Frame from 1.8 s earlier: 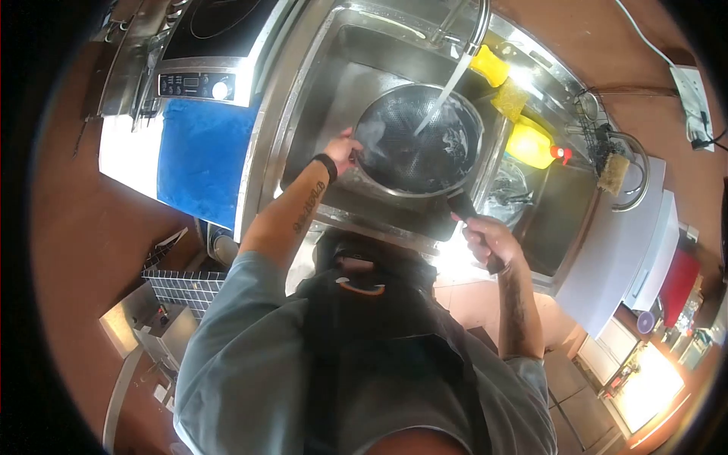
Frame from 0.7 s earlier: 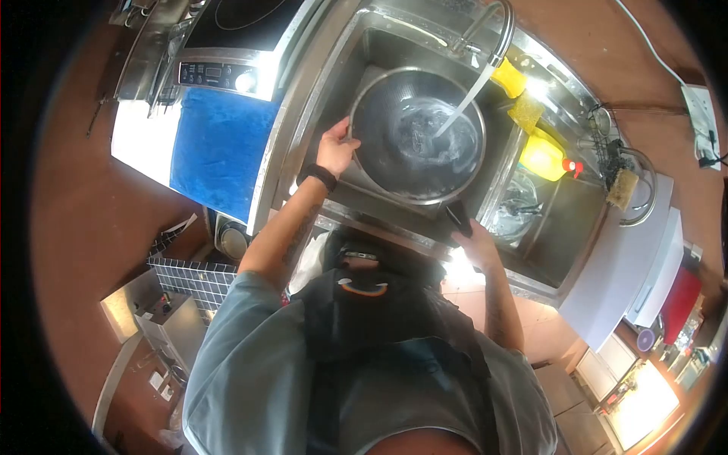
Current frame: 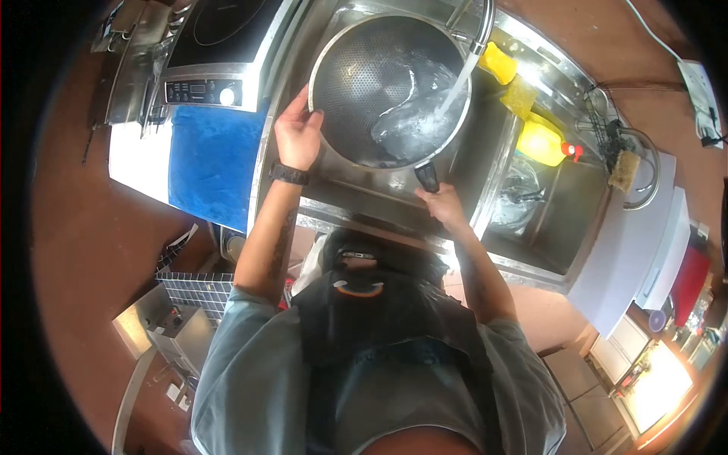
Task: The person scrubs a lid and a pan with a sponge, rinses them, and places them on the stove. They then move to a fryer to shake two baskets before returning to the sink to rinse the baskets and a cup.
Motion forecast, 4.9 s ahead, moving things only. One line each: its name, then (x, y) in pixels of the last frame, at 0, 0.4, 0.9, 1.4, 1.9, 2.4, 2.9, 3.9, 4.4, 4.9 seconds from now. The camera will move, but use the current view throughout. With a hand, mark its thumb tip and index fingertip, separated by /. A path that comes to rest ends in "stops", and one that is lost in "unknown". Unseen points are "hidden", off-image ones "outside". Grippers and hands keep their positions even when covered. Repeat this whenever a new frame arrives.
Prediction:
steel wok with black handle: (390, 93) (423, 95) (460, 109) (423, 111) (402, 130) (429, 108) (438, 109) (437, 111) (417, 134) (396, 101)
left hand: (321, 112)/(316, 84) (364, 120)/(360, 109) (415, 145)/(404, 135) (373, 113)/(365, 88) (336, 151)/(328, 113) (390, 123)/(397, 129) (440, 68)/(462, 73) (482, 154)/(474, 132) (365, 138)/(353, 105) (396, 218)/(405, 178)
right hand: (419, 191)/(430, 200) (462, 195)/(476, 199) (490, 213)/(502, 211) (456, 205)/(464, 212) (441, 236)/(436, 233) (455, 207)/(470, 194) (449, 205)/(460, 199) (450, 228)/(448, 210) (449, 243)/(434, 230) (409, 220)/(412, 217)

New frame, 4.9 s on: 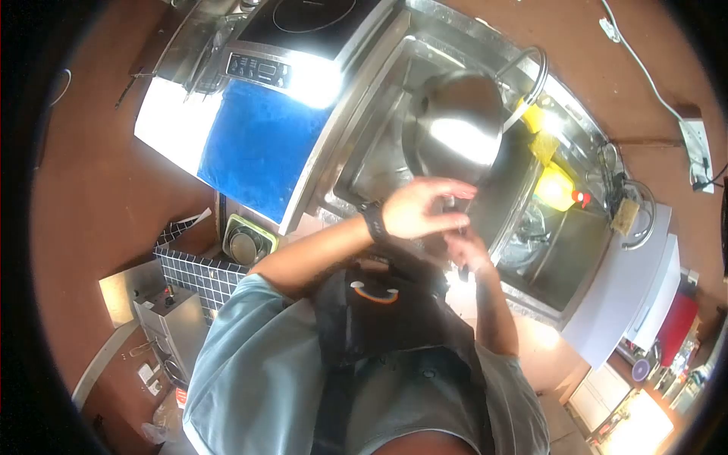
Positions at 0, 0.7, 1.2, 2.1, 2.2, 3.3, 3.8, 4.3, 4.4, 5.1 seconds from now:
steel wok with black handle: (455, 130) (440, 129) (441, 129) (438, 128) (451, 135) (477, 160) (473, 134) (399, 24) (375, 15) outside
left hand: (460, 221)/(469, 190) (385, 197)/(390, 189) (374, 181)/(381, 181) (334, 188)/(342, 186) (331, 187)/(340, 184) (345, 179)/(353, 179) (334, 180)/(342, 179) (317, 176)/(325, 174) (310, 177)/(318, 175) (282, 164)/(291, 158)
right hand: (448, 234)/(450, 233) (486, 121)/(479, 119) (484, 132)/(480, 125) (490, 170)/(497, 165) (491, 199)/(503, 197) (454, 266)/(459, 269) (439, 246)/(447, 256) (395, 172)/(405, 156) (378, 134)/(389, 120) (285, 61)/(288, 68)

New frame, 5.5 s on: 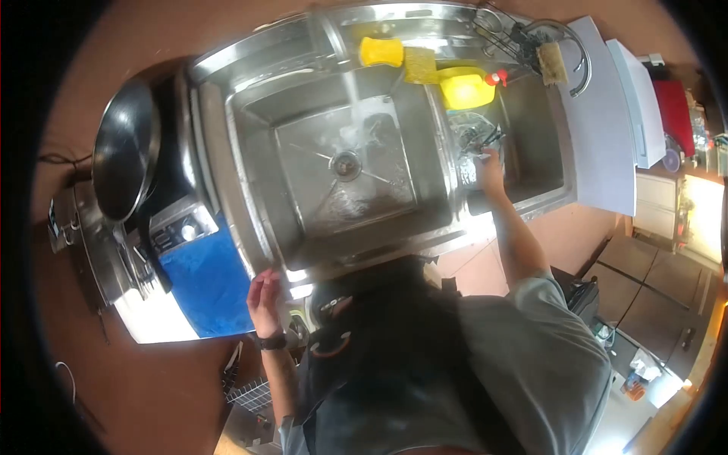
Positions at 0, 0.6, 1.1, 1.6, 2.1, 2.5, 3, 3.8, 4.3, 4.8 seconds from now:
glass lid with black handle: (474, 142) (470, 155) (510, 114) (358, 140) (366, 145) (373, 152) (370, 155) (354, 146) (345, 151) (360, 145)
left hand: (266, 281)/(270, 273) (345, 267)/(342, 265) (350, 249)/(347, 241) (304, 295)/(302, 286) (291, 300)/(290, 291) (291, 296)/(291, 288) (298, 289)/(298, 280) (322, 234)/(321, 225) stops
right hand: (473, 160)/(480, 153) (475, 149)/(485, 156) (526, 140)/(535, 131) (350, 129)/(359, 114) (351, 134)/(357, 118) (360, 139)/(359, 118) (362, 147)/(367, 127) (364, 142)/(362, 130) (354, 146)/(350, 139) (348, 121)/(355, 118)

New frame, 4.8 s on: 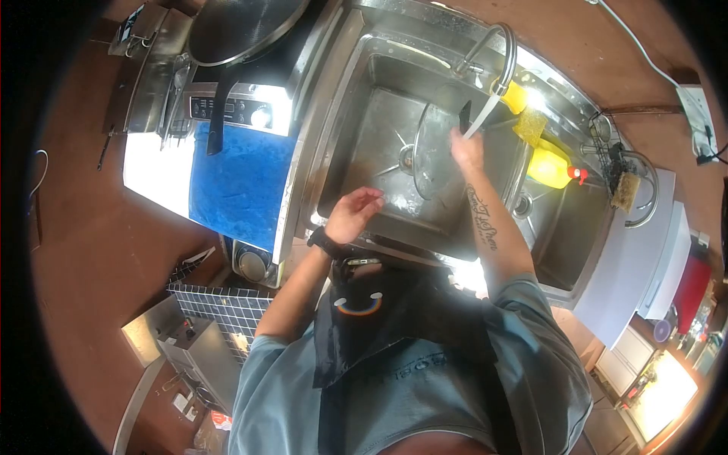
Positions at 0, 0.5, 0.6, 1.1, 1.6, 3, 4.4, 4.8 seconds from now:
glass lid with black handle: (446, 152) (444, 157) (444, 160) (447, 165) (454, 174) (458, 160) (452, 153) (428, 145)
left hand: (379, 203)/(382, 195) (396, 193)/(397, 189) (397, 192)/(399, 188) (398, 196)/(392, 185) (401, 190)/(391, 177) (402, 184)/(396, 171) (397, 171)/(396, 153) (397, 169)/(397, 136)
right hand: (456, 128)/(460, 129) (458, 146)/(467, 156) (458, 148)/(469, 159) (445, 144)/(466, 155) (448, 141)/(465, 147) (484, 194)/(493, 181) (483, 202)/(492, 185) (442, 181)/(440, 174)

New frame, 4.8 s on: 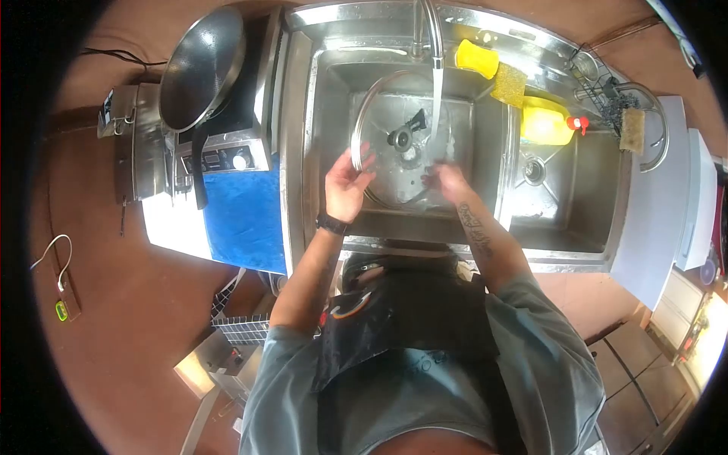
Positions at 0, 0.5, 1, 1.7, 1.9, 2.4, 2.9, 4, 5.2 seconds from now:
glass lid with black handle: (403, 139) (399, 150) (419, 134) (417, 146) (425, 138) (457, 142) (408, 141) (371, 138) (383, 189)
left hand: (368, 174)/(360, 142) (353, 183)/(344, 156) (395, 134)/(390, 135) (362, 160)/(375, 157) (368, 148)/(377, 147) (384, 140)/(393, 141) (377, 158)/(380, 146) (348, 184)/(344, 160) (377, 225)/(363, 188)
right hand: (432, 169)/(431, 162) (451, 143)/(452, 144) (452, 145)/(456, 132) (476, 136)/(478, 138) (487, 135)/(478, 146) (526, 152)/(510, 160) (453, 135)/(456, 136) (434, 114)/(432, 113) (432, 204)/(422, 174)

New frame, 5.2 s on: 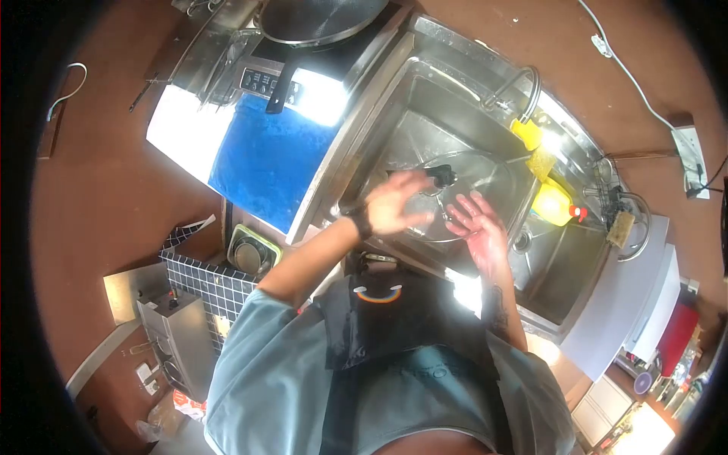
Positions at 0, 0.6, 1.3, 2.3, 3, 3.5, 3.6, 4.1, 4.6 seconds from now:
glass lid with black handle: (444, 188) (415, 162) (329, 3) outside (447, 136) (445, 169) (449, 168) (454, 162) (470, 177)
left hand: (427, 214)/(430, 179) (406, 145)/(393, 114) outside outside (412, 131)/(412, 101) (438, 177)/(434, 160) (440, 177)/(436, 159) stops
right hand: (477, 216)/(473, 192) (504, 270)/(494, 250) (450, 305)/(463, 290) (440, 305)/(454, 292) (526, 140)/(540, 128) (508, 122)/(513, 107) (511, 108)/(516, 92) (477, 174)/(488, 157) (516, 149)/(499, 145)

